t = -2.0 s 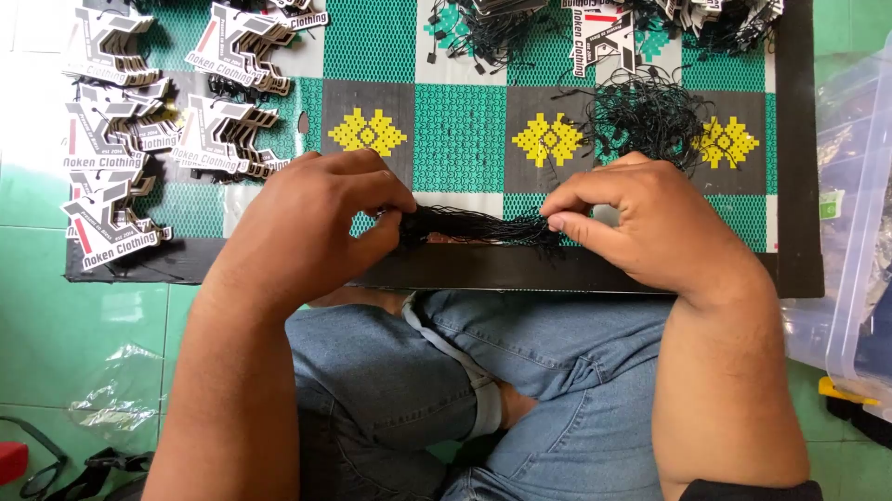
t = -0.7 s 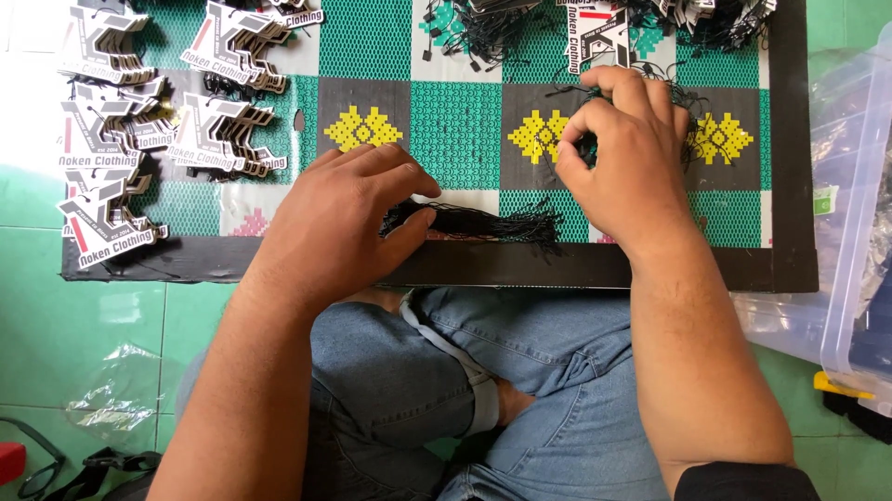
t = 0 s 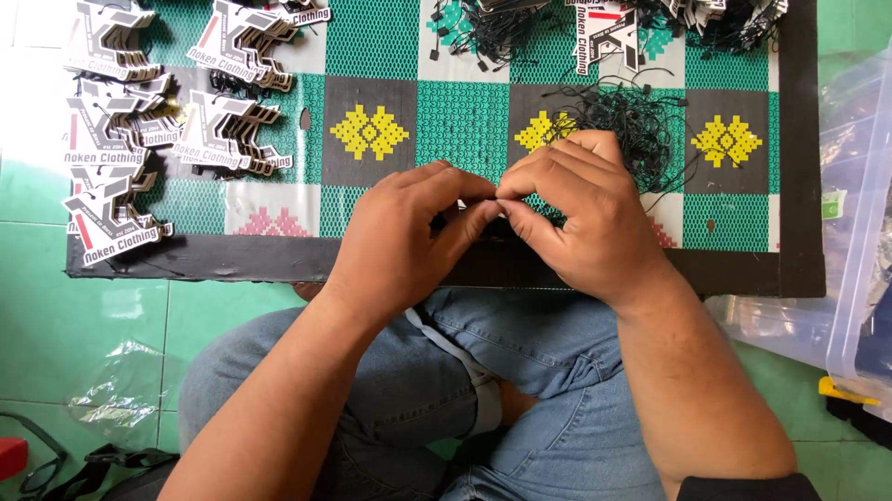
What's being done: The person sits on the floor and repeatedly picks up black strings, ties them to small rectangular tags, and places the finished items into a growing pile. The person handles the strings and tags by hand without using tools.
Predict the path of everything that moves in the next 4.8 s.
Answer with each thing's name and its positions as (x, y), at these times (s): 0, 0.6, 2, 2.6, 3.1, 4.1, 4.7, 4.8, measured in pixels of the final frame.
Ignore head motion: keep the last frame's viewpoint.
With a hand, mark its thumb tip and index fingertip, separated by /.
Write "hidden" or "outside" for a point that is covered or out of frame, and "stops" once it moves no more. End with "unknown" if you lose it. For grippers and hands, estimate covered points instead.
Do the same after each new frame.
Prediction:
single black string: (499, 203) (515, 180) (502, 215) (485, 203) hidden hidden hidden hidden
left hand: (493, 209)/(490, 198) (461, 183)/(453, 188) (495, 202)/(486, 199) (473, 201)/(467, 196) (424, 183)/(416, 185) (421, 189)/(417, 189) (436, 200)/(431, 193) (435, 198)/(432, 191)
right hand: (491, 201)/(503, 199) (554, 180)/(554, 177) (495, 221)/(491, 186) (502, 213)/(493, 167) (562, 187)/(542, 185) (601, 134)/(604, 113) (606, 122)/(617, 94) (593, 135)/(599, 123)

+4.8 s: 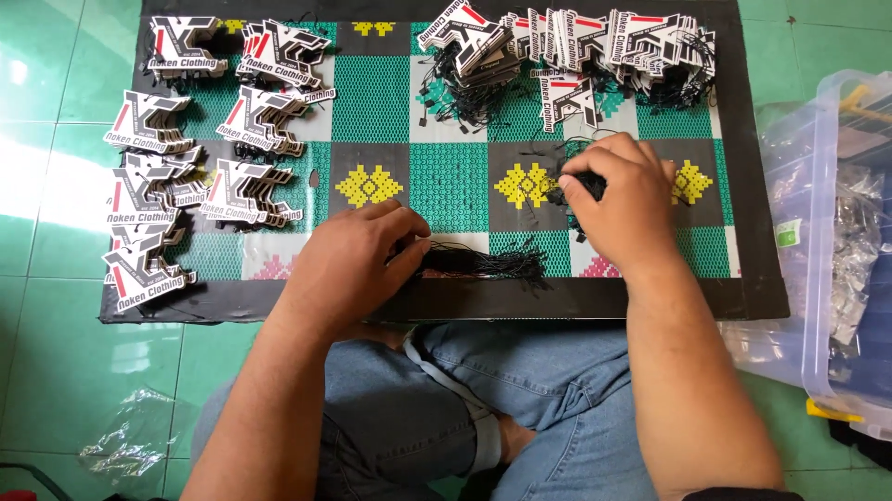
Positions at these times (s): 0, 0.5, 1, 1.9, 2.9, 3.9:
single black string: hidden hidden (591, 139) (651, 144) (522, 207) (545, 204)
left hand: (425, 243)/(422, 237) (437, 242)/(432, 238) (441, 246)/(436, 240) (451, 243)/(452, 238) (503, 244)/(503, 232) (458, 228)/(464, 216)
right hand: (564, 183)/(568, 173) (571, 169)/(577, 138) (603, 138)/(589, 140) (714, 120)/(720, 122) (563, 193)/(564, 182) (675, 162)/(676, 152)

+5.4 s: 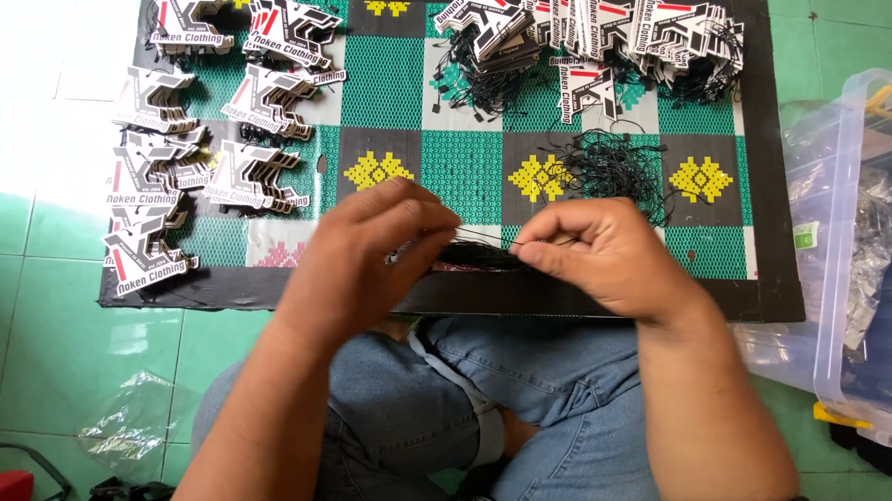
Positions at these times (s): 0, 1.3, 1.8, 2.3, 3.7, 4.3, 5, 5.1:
single black string: (485, 237) (514, 249) hidden hidden hidden hidden hidden hidden
single black string: hidden hidden hidden hidden (693, 151) (507, 237) (475, 230) (475, 237)
left hand: (451, 238)/(454, 226) (517, 266)/(509, 239) (411, 231)/(401, 234) (404, 246)/(402, 237) (453, 252)/(449, 240) (517, 279)/(509, 199) (423, 234)/(416, 233) (422, 240)/(420, 239)
right hand: (520, 253)/(515, 248) (521, 221)/(481, 208) (542, 225)/(518, 211) (542, 240)/(532, 232) (785, 120)/(780, 113) (562, 243)/(547, 244) (532, 228)/(527, 225) (531, 234)/(525, 231)

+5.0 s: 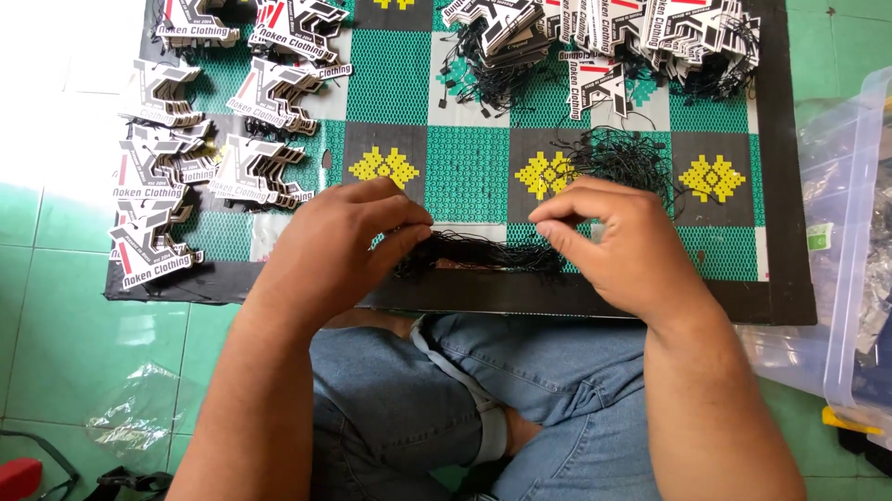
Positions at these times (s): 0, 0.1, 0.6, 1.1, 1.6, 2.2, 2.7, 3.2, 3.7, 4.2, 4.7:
single black string: hidden hidden hidden hidden (638, 123) (549, 197) (502, 212) (485, 238) hidden hidden hidden
single black string: hidden hidden hidden hidden hidden hidden hidden hidden hidden (641, 136) (583, 186)
left hand: (428, 230)/(421, 229) (427, 237)/(426, 235) (417, 238)/(416, 218) (426, 233)/(424, 216) (436, 235)/(435, 224) (522, 266)/(517, 222) (434, 221)/(433, 219) (428, 243)/(424, 236) (439, 239)/(432, 227) (451, 241)/(445, 232) (481, 245)/(475, 222)
right hand: (538, 226)/(533, 222) (537, 232)/(531, 228) (573, 208)/(571, 205) (606, 178)/(616, 157) (652, 133)/(643, 133) (540, 222)/(519, 207) (567, 200)/(565, 199) (546, 249)/(548, 239) (611, 187)/(610, 166) (654, 132)/(659, 130) (603, 178)/(606, 177)

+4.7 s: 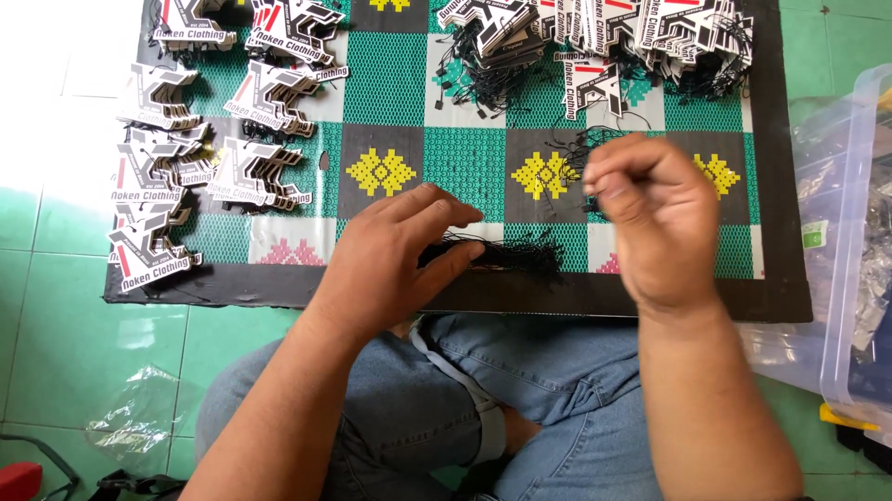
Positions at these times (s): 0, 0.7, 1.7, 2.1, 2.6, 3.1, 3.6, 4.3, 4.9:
straight bundle of black strings: (491, 255) (491, 255) (491, 255) (491, 255) (468, 250) stops
single black string: (580, 186) (503, 227) (479, 234) hidden hidden hidden hidden hidden hidden
left hand: (479, 246)/(473, 223) (491, 241)/(494, 226) (445, 234)/(427, 230) (425, 246)/(414, 243) (423, 239)/(417, 220) (445, 224)/(439, 222) (440, 230)/(429, 235) (440, 226)/(421, 228) (410, 236)/(399, 233)
right hand: (600, 179)/(602, 177) (521, 229)/(515, 226) (521, 229)/(518, 233) (529, 242)/(519, 236) (521, 247)/(519, 235) (500, 247)/(497, 232) (498, 253)/(505, 249) stops

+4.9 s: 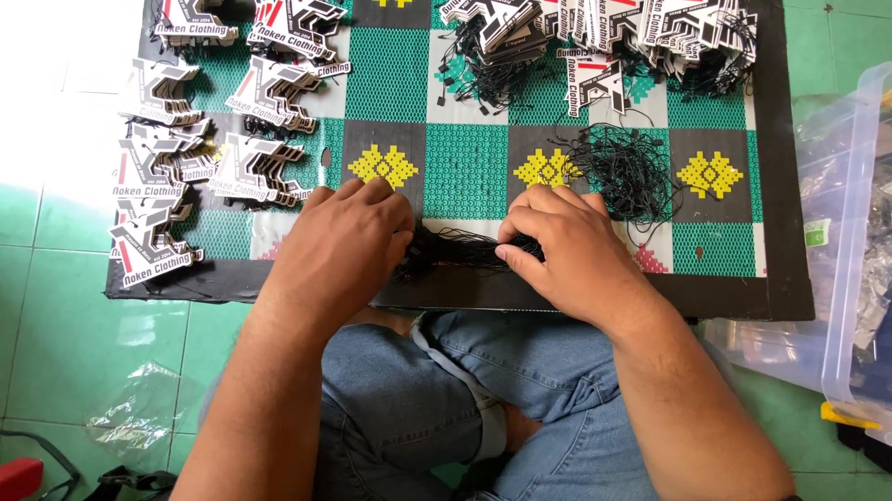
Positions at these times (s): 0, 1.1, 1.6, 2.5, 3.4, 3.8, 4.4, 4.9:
straight bundle of black strings: (466, 249) (467, 250) (471, 249) (481, 247) stops
left hand: (411, 233)/(400, 229) (428, 270)/(434, 237) (415, 270)/(431, 230) (435, 258)/(430, 238) (463, 267)/(469, 222) (447, 255)/(449, 233) (451, 248)/(462, 214) (453, 242)/(462, 218)
right hand: (502, 253)/(508, 249) (509, 262)/(513, 251) (519, 267)/(518, 247) (543, 260)/(532, 242) (533, 264)/(525, 239) (535, 258)/(532, 245) (616, 194)/(634, 179) (606, 219)/(621, 197)

